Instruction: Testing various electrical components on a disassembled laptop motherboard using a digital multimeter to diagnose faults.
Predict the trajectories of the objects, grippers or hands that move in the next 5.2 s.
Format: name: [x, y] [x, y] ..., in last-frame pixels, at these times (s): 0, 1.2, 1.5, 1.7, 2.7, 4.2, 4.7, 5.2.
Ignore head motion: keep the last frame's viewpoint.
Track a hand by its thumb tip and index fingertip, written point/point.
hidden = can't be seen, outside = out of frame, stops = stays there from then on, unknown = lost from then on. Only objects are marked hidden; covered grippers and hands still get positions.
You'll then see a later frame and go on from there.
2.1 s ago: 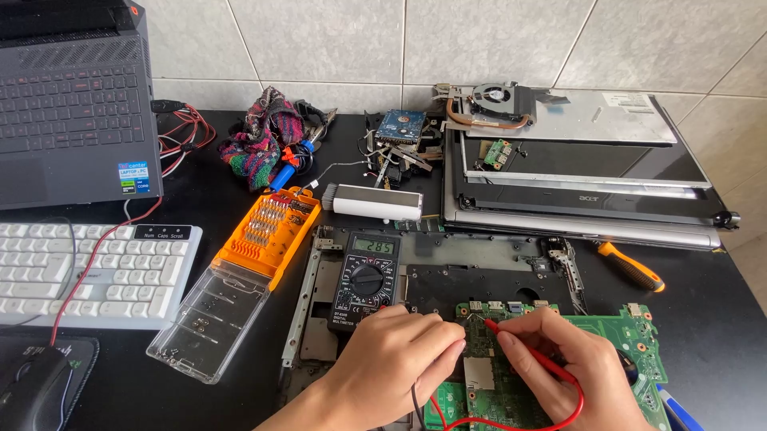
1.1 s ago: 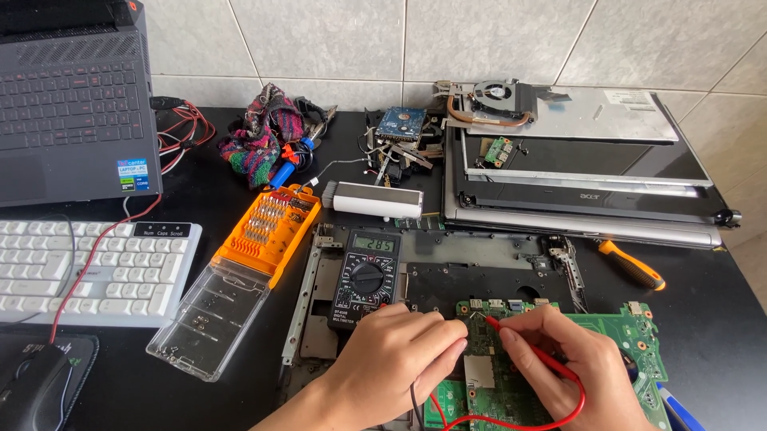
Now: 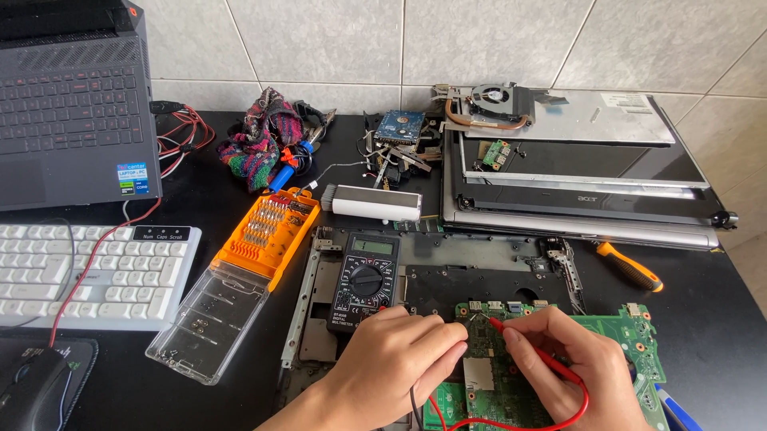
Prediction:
red multimeter probe: [537, 351] [538, 348] [538, 348] [538, 348] [538, 351] [500, 309] stops
right hand: [510, 337]/[508, 348] [510, 336]/[511, 346] [509, 336]/[511, 346] [510, 336]/[510, 347] [509, 338]/[507, 349] [545, 289]/[372, 223] [371, 148]/[341, 134] [380, 160]/[355, 144]

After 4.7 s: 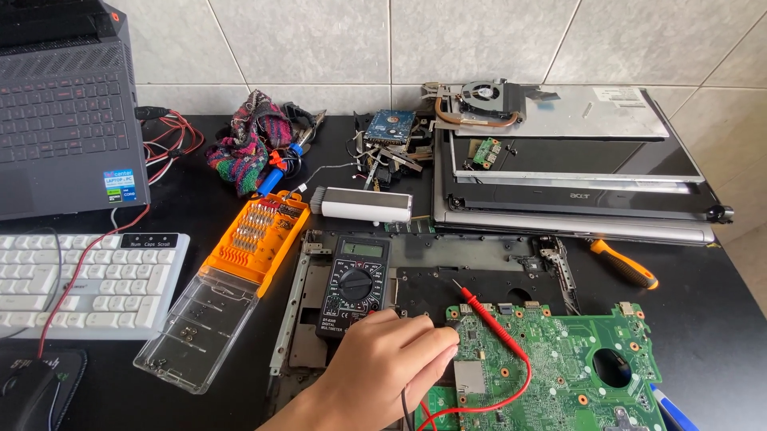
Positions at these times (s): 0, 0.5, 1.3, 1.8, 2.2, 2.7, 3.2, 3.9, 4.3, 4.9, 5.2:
red multimeter probe: [494, 326] [494, 326] [494, 326] [494, 326] [494, 326] [494, 326] [492, 316] [499, 315] [502, 316] [491, 317] [479, 308]
right hand: [364, 152]/[333, 139] [374, 164]/[348, 148] [431, 202]/[410, 182] outside/[402, 389] [471, 424]/[431, 348] [490, 333]/[482, 291] [488, 332]/[478, 286] [505, 325]/[482, 316] [499, 327]/[475, 310] [492, 333]/[459, 300] [492, 323]/[440, 297]

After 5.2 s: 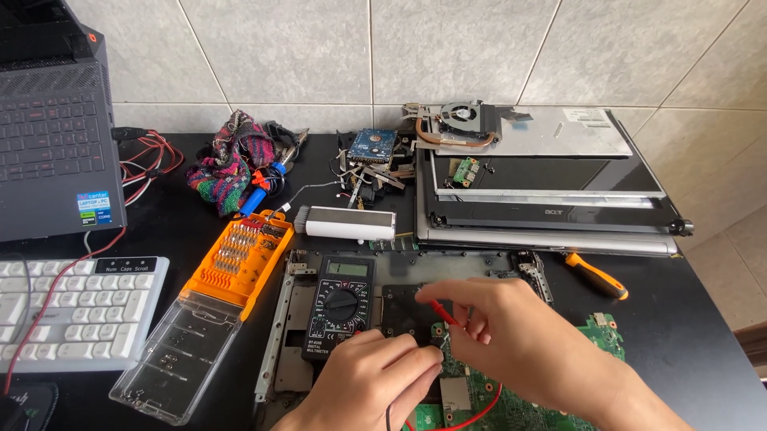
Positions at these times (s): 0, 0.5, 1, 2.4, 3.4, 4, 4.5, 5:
red multimeter probe: [452, 321] [462, 341] [464, 372] [509, 370] [505, 371] [504, 373] stops
right hand: [470, 333]/[419, 309] [481, 338]/[452, 351] [477, 365]/[449, 365] [482, 353]/[479, 356] [481, 355]/[480, 359] [481, 355]/[478, 359] [482, 356]/[479, 362] [482, 359]/[479, 366]

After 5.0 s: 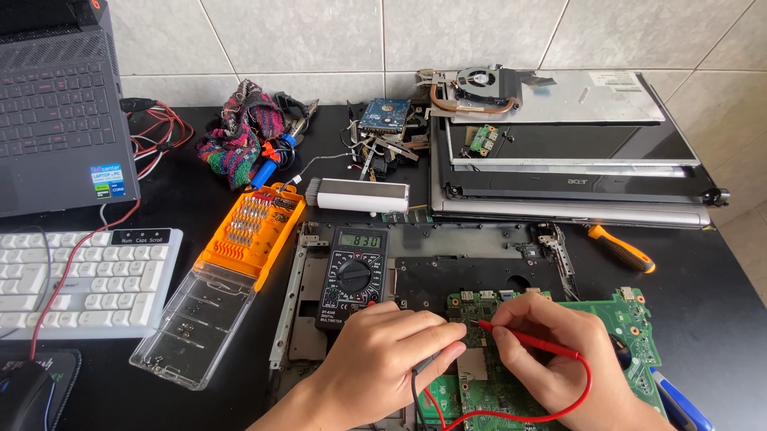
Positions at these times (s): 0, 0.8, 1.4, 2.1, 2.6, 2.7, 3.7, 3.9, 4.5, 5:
left hand: [460, 342]/[462, 334] [461, 345]/[459, 341] [463, 347]/[461, 342] [465, 351]/[459, 346] [466, 355]/[463, 348] stops

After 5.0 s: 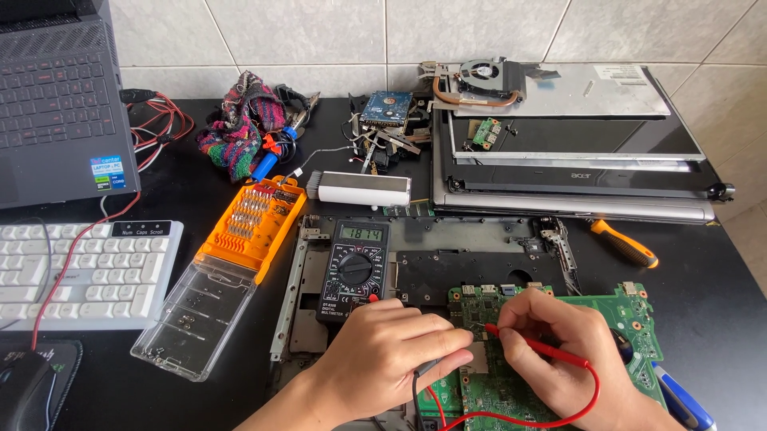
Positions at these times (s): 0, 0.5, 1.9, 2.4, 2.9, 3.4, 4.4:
left hand: [468, 353]/[468, 343] [469, 353]/[466, 342] [468, 357]/[464, 346] [470, 355]/[464, 345] [469, 354]/[462, 345] [469, 351]/[463, 346] [455, 340]/[447, 346]

